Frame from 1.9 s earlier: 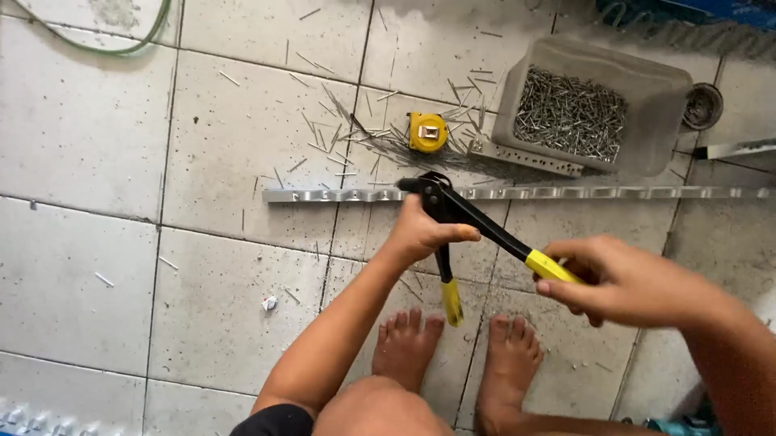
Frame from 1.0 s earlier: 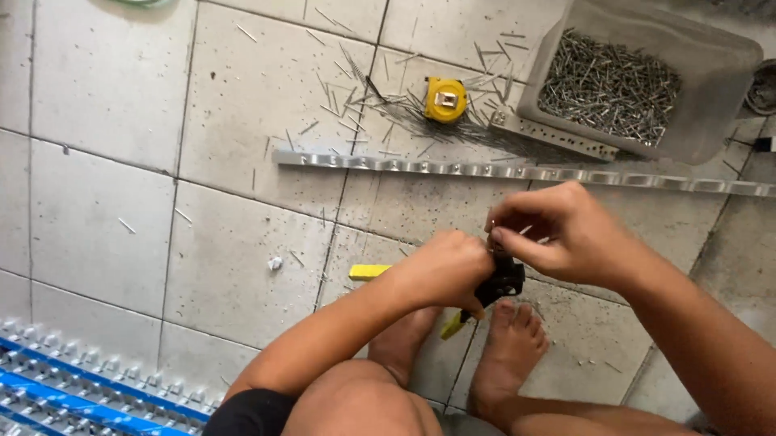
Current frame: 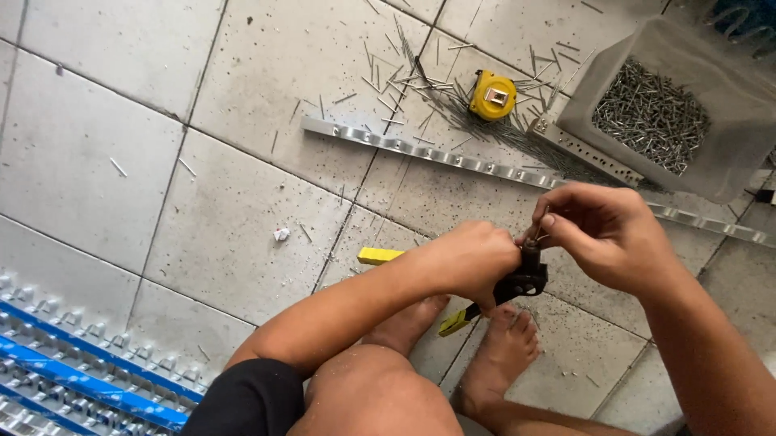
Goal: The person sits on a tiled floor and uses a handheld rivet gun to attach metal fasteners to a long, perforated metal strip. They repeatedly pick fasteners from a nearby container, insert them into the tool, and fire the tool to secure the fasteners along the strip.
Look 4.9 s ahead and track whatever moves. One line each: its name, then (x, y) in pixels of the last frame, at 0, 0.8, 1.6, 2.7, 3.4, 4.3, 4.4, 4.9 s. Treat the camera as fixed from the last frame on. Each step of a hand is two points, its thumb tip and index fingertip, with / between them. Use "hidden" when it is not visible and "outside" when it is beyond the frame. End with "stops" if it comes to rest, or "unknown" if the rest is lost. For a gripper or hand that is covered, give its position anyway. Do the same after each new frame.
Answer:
black rivet gun with yellow grips: (495, 291) (501, 250) (491, 207) (515, 205) (506, 212) (529, 224) (542, 233) (496, 261)
long metal strip with hooks: (540, 180) (540, 180) (549, 181) (575, 191) (583, 188) (619, 202) (587, 196) (587, 196)
small metal rivet: (537, 230) (499, 186) hidden hidden hidden hidden hidden hidden
left hand: (483, 305)/(489, 273) (510, 285)/(506, 256) (479, 154)/(494, 179) (503, 152)/(519, 180) (472, 155)/(507, 181) (505, 174)/(536, 200) (545, 240)/(531, 200) (492, 292)/(491, 252)
right hand: (545, 226)/(536, 219) (548, 287)/(522, 235) (510, 270)/(519, 238) (505, 262)/(520, 258) (506, 275)/(522, 268) (544, 292)/(550, 282) (589, 319)/(597, 329) (631, 91)/(629, 68)

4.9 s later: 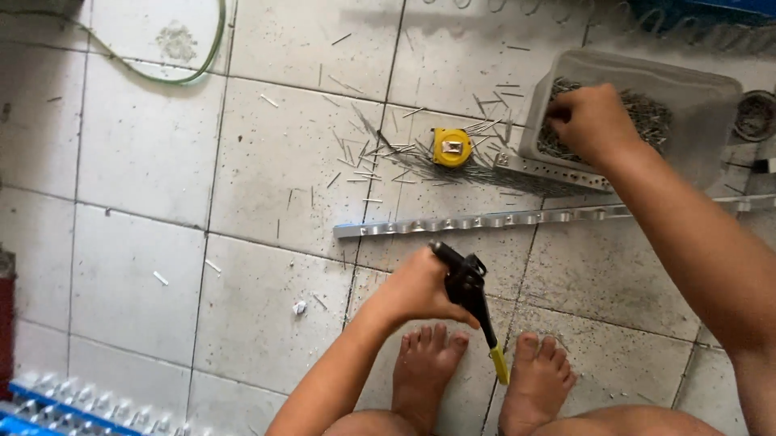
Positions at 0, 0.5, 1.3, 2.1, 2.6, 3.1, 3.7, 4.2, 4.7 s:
black rivet gun with yellow grips: (472, 297) (494, 312) (464, 257) (472, 249) (483, 257) (485, 252) (485, 254) (479, 247) (441, 254)
long metal strip with hooks: (564, 216) (564, 216) (564, 216) (578, 211) (609, 210) (612, 209) (613, 206) (609, 210) (575, 206)
left hand: (474, 326)/(466, 289) (476, 333)/(477, 305) (460, 218)/(455, 239) (425, 216)/(465, 226) (430, 224)/(471, 230) (427, 213)/(473, 226) (427, 211)/(471, 224) (433, 211)/(478, 227) (454, 278)/(448, 253)
right hand: (557, 125)/(550, 107) (502, 248)/(498, 244) (472, 321)/(473, 308) (506, 305)/(520, 279) (525, 322)/(523, 259) (516, 311)/(520, 263) (520, 323)/(528, 308) (498, 298)/(510, 281) (573, 119)/(562, 101)

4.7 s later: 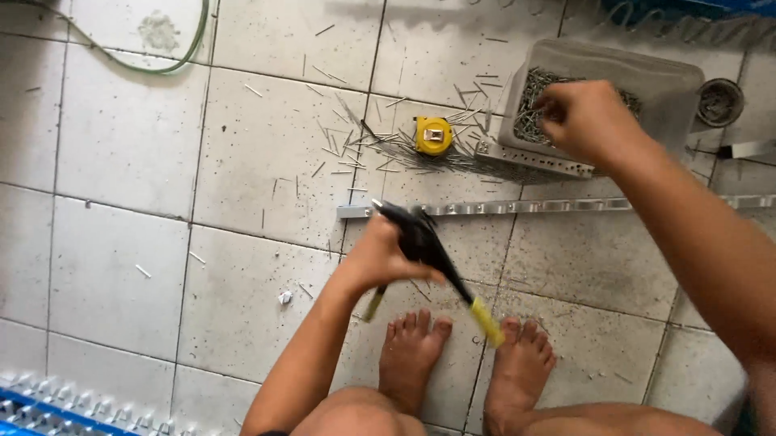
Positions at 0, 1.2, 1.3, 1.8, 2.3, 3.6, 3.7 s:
black rivet gun with yellow grips: (427, 257) (456, 257) (456, 255) (452, 251) (468, 240) (462, 244) (461, 243)
long metal strip with hooks: (570, 205) (570, 205) (570, 205) (543, 214) (507, 210) (546, 204) (546, 203)
left hand: (440, 280)/(433, 255) (476, 258)/(471, 245) (459, 218)/(452, 227) (429, 210)/(450, 232) (431, 199)/(453, 218) (408, 208)/(448, 224) (408, 208)/(447, 223)
right hand: (550, 124)/(539, 108) (499, 278)/(465, 237) (458, 326)/(458, 294) (473, 307)/(479, 283) (485, 284)/(495, 273) (488, 305)/(500, 269) (483, 303)/(496, 274)

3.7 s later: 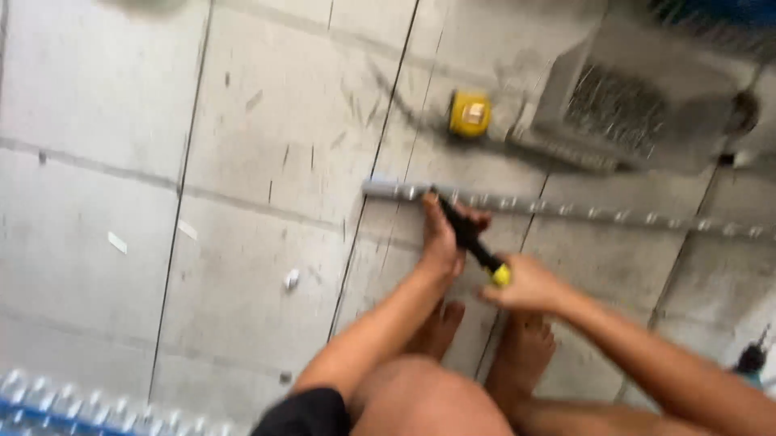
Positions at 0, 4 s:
long metal strip with hooks: (576, 212) outside
left hand: (421, 197)/(461, 217) outside

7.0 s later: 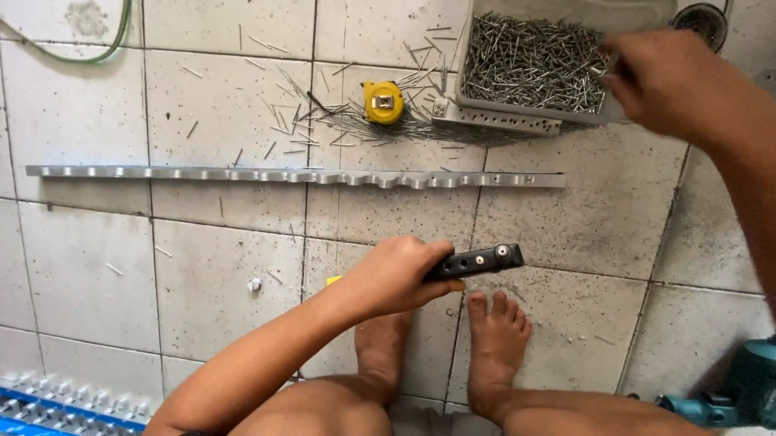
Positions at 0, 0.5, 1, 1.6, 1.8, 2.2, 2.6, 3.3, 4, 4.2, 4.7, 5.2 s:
black rivet gun with yellow grips: (443, 266) (448, 268) (512, 232) (576, 249) (547, 252) (541, 251) (539, 242) (540, 262) (541, 249) (542, 251) (473, 210) (454, 264)
small metal rivet: (599, 73) (507, 243) (533, 166) hidden hidden hidden hidden hidden hidden hidden hidden hidden
left hand: (454, 288)/(437, 268) (453, 288)/(438, 269) (512, 253)/(490, 235) (526, 263)/(523, 232) (485, 243)/(480, 199) (476, 236)/(475, 198) (526, 185)/(557, 209) (518, 185)/(543, 220) (527, 184)/(544, 219) (533, 189)/(548, 220) (486, 236)/(476, 192) (450, 300)/(439, 256)
right hand: (616, 87)/(613, 75) (519, 254)/(500, 229) (477, 295)/(470, 279) (542, 311)/(557, 297) (536, 307)/(548, 301) (529, 297)/(543, 306) (532, 295)/(546, 302) (532, 323)/(551, 320) (525, 305)/(539, 304) (527, 301)/(538, 307) (560, 196)/(562, 201) (533, 78)/(529, 73)

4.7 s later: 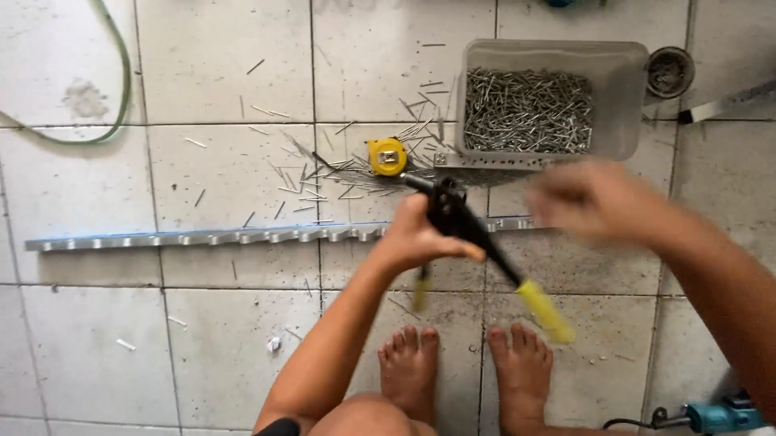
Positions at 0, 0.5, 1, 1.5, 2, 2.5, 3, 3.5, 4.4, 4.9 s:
black rivet gun with yellow grips: (467, 239) (454, 289) (486, 310) (508, 272) (511, 280) (518, 267) (513, 280) (513, 276) (512, 264) (516, 268)
long metal strip with hooks: (297, 234) (297, 234) (297, 234) (297, 234) (297, 234) (297, 234) (279, 234) (291, 230) (293, 229) (294, 235)
small metal rivet: hidden (501, 108) (504, 250) hidden hidden hidden hidden hidden hidden hidden
left hand: (482, 261)/(467, 222) (455, 325)/(439, 284) (469, 325)/(470, 298) (535, 242)/(517, 256) (450, 274)/(441, 239) (452, 273)/(449, 239) (488, 226)/(512, 249) (480, 219)/(512, 248) (476, 215)/(516, 242) (480, 224)/(517, 245)
right hand: (541, 217)/(543, 221) (502, 116)/(498, 112) (508, 245)/(501, 241) (505, 365)/(502, 317) (502, 340)/(514, 335) (534, 316)/(545, 298) (523, 330)/(533, 317) (503, 333)/(522, 321) (522, 331)/(539, 320) (523, 318)/(533, 317)

